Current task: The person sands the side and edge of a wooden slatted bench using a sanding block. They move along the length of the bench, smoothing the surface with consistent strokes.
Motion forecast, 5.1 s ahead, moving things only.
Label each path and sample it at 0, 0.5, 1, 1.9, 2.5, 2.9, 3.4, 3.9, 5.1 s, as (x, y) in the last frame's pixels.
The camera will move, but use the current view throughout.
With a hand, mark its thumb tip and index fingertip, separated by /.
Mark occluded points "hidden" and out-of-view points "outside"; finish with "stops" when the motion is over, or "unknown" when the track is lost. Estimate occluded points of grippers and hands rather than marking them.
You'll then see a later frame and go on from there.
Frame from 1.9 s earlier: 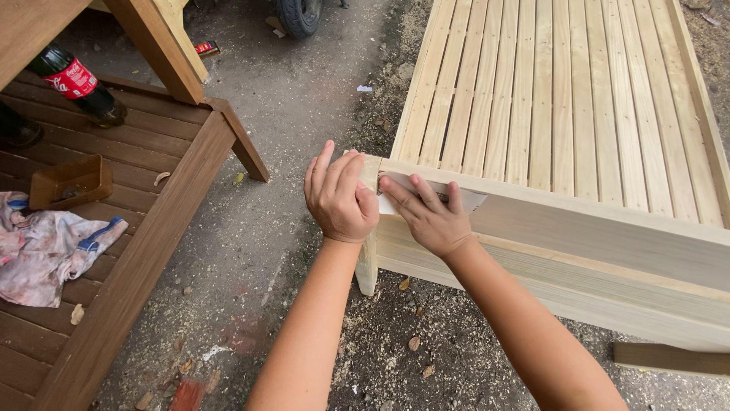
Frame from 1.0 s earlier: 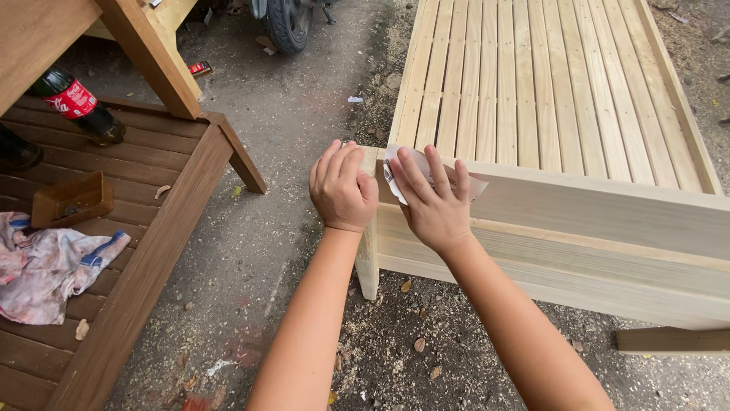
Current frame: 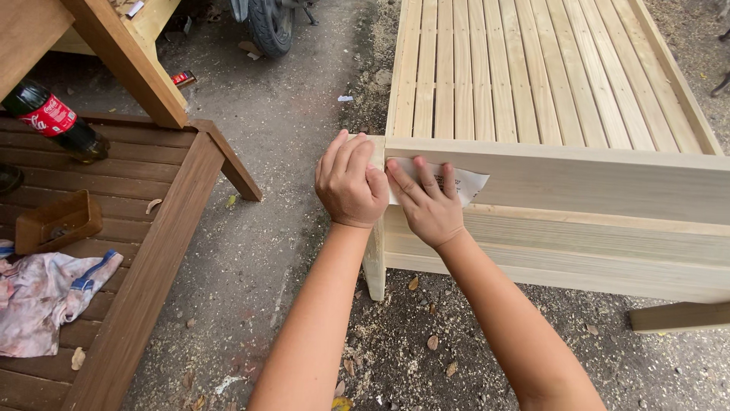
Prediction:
orange sandpaper sheet with white backing: (437, 184) (435, 192) (441, 174) (538, 195) (501, 201) (559, 185) (510, 157) (410, 152) (371, 180)
left hand: (370, 163)/(370, 142) (368, 163)/(369, 142) (368, 162)/(369, 142) (367, 166)/(368, 146) (365, 166)/(365, 147) (365, 167)/(366, 147) (363, 169)/(365, 145) (363, 141)/(360, 110) (267, 155)/(276, 148)
right hand: (403, 189)/(386, 165) (402, 183)/(385, 162) (405, 179)/(386, 158) (476, 210)/(456, 191) (456, 216)/(433, 200) (497, 200)/(475, 181) (496, 173)/(491, 136) (394, 178)/(387, 138) (327, 167)/(344, 131)

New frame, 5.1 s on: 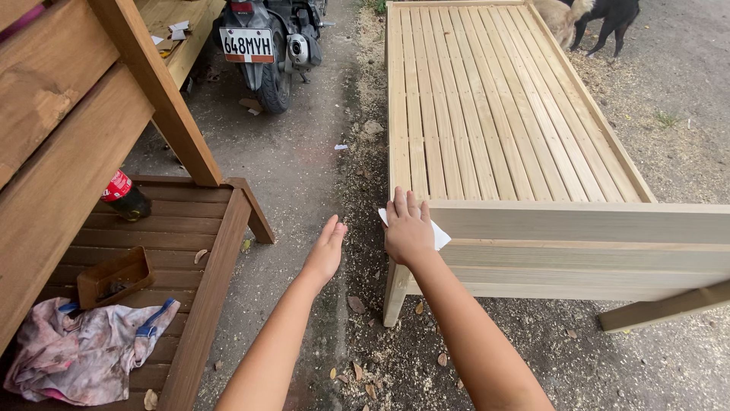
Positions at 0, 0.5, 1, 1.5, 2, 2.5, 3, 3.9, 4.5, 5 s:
orange sandpaper sheet with white backing: (413, 229) (416, 232) (423, 240) (430, 235) (430, 236) (430, 238) (428, 233) (435, 239) (423, 221) (416, 220)
left hand: (344, 218)/(339, 209) (339, 209)/(334, 203) (344, 198)/(344, 189) (364, 195)/(362, 178) (365, 200)/(365, 185) (365, 195)/(365, 182) (363, 195)/(364, 184) (360, 195)/(360, 186) (364, 195)/(362, 187) (367, 202)/(363, 195)
right hand: (381, 222)/(389, 195) (385, 224)/(396, 195) (396, 238)/(401, 205) (406, 240)/(417, 202) (406, 241)/(415, 204) (406, 233)/(419, 198) (404, 225)/(411, 192) (407, 231)/(420, 199) (400, 216)/(408, 187) (394, 218)/(398, 187)

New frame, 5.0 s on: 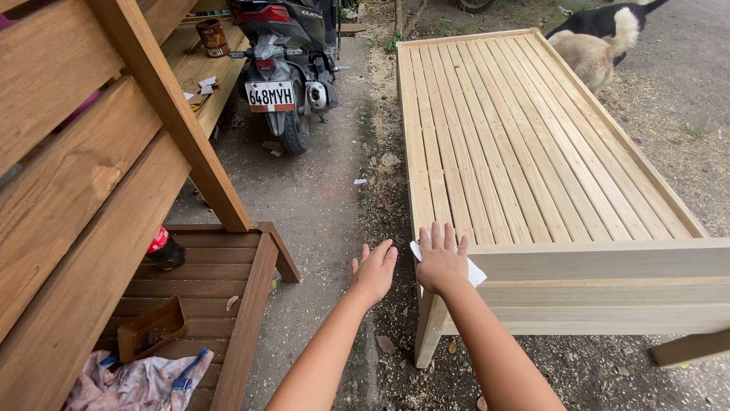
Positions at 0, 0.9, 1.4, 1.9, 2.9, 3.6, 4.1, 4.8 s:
orange sandpaper sheet with white backing: (447, 264) (455, 285) (454, 279) (461, 264) (462, 268) (462, 271) (464, 281) (463, 275)
left hand: (396, 249)/(392, 240) (394, 264)/(393, 254) (383, 266)/(382, 256) (396, 261)/(394, 252) (442, 281)/(441, 259) stops
right hand: (424, 263)/(426, 230) (433, 287)/(433, 251) (452, 284)/(457, 260) (461, 276)/(464, 258) (460, 277)/(466, 264) (461, 283)/(465, 265) stops

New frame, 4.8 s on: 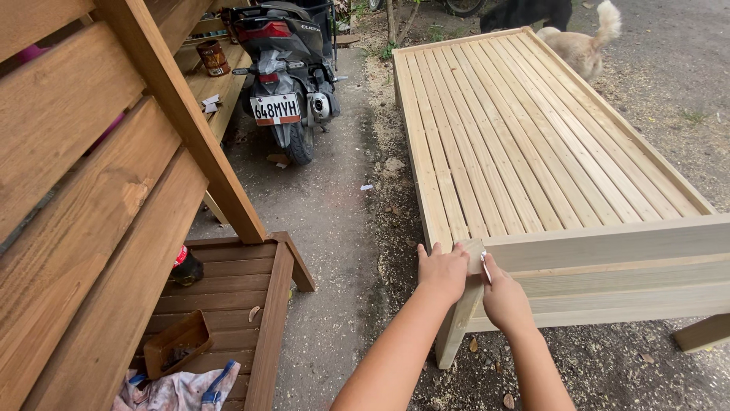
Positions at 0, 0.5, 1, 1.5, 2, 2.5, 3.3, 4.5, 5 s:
left hand: (465, 272)/(463, 256) (466, 272)/(463, 257) (465, 274)/(460, 258) (461, 273)/(462, 257) (444, 269)/(467, 257) (439, 266)/(468, 258) (440, 266)/(467, 260) (430, 275)/(464, 258) (396, 270)/(410, 241)
right hand: (487, 278)/(488, 257) (485, 276)/(486, 254) (483, 277)/(484, 257) (477, 284)/(484, 254) (454, 291)/(478, 257) (460, 284)/(496, 257) (471, 286)/(515, 269) (489, 279)/(490, 260) (437, 263)/(449, 238)

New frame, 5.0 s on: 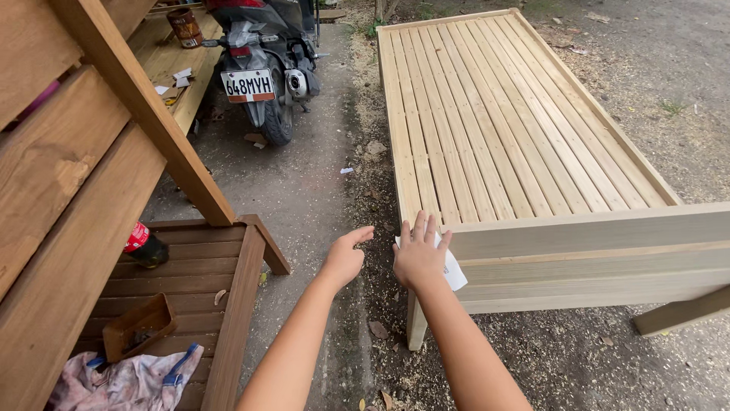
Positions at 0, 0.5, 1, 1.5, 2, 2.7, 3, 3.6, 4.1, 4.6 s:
orange sandpaper sheet with white backing: (436, 260) (443, 246) (421, 246) (420, 247) (390, 268) (393, 258) (388, 250) (389, 254) (392, 263) (391, 264)
left hand: (355, 257)/(371, 227) (374, 258)/(384, 235) (421, 235)/(421, 222) (431, 259)/(425, 229) (428, 238)/(410, 217) (431, 238)/(412, 217) (428, 218)/(408, 204) (432, 231)/(412, 212) (437, 240)/(418, 219) (436, 242)/(417, 220)
right hand: (398, 249)/(411, 224) (398, 222)/(403, 205) (452, 209)/(438, 196) (490, 218)/(486, 215) (484, 216)/(483, 227) stops

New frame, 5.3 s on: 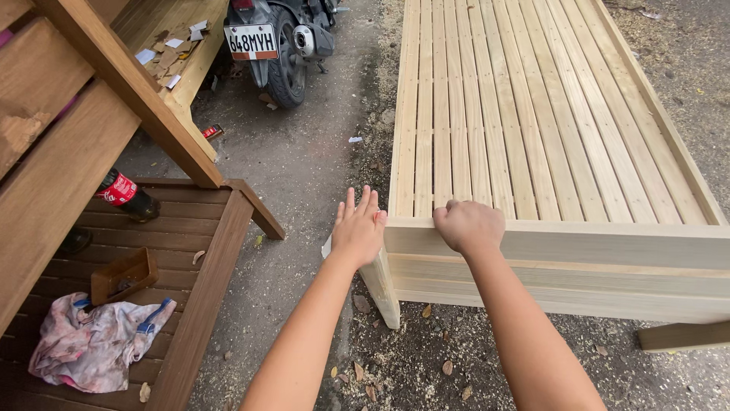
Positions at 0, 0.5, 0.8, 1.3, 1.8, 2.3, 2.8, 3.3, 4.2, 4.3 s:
orange sandpaper sheet with white backing: (339, 240) (339, 234) (335, 257) (338, 257) (338, 253) (337, 252) (335, 244) (363, 212) (356, 209) (358, 199)
left hand: (384, 213)/(374, 192) (386, 208)/(374, 188) (383, 237)/(374, 209) (382, 237)/(373, 209) (380, 230)/(370, 204) (386, 228)/(376, 203) (382, 219)/(372, 197) (376, 205)/(365, 186) (358, 196)/(355, 184) (359, 190)/(356, 180)

